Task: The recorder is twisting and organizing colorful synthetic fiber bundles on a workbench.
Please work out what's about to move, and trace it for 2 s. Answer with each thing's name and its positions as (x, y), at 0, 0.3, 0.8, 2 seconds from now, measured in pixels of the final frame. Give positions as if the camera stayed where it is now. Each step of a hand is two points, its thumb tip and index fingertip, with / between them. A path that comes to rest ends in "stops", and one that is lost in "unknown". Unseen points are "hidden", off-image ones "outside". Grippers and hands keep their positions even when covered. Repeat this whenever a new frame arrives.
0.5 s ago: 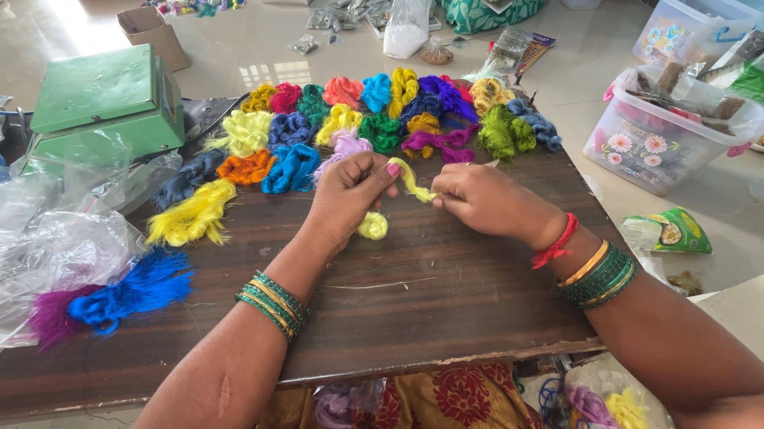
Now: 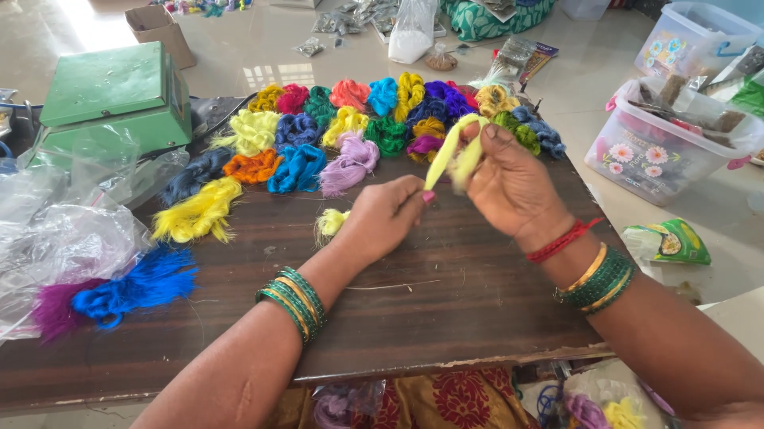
pale yellow fiber bundle: (442, 161) (452, 193) (422, 204) (427, 190)
left hand: (426, 197)/(424, 199) (435, 218)/(437, 214) (417, 194)/(413, 178) (428, 205)/(418, 194)
right hand: (485, 132)/(469, 133) (492, 129)/(478, 122) (430, 219)/(426, 208) (427, 187)/(415, 180)

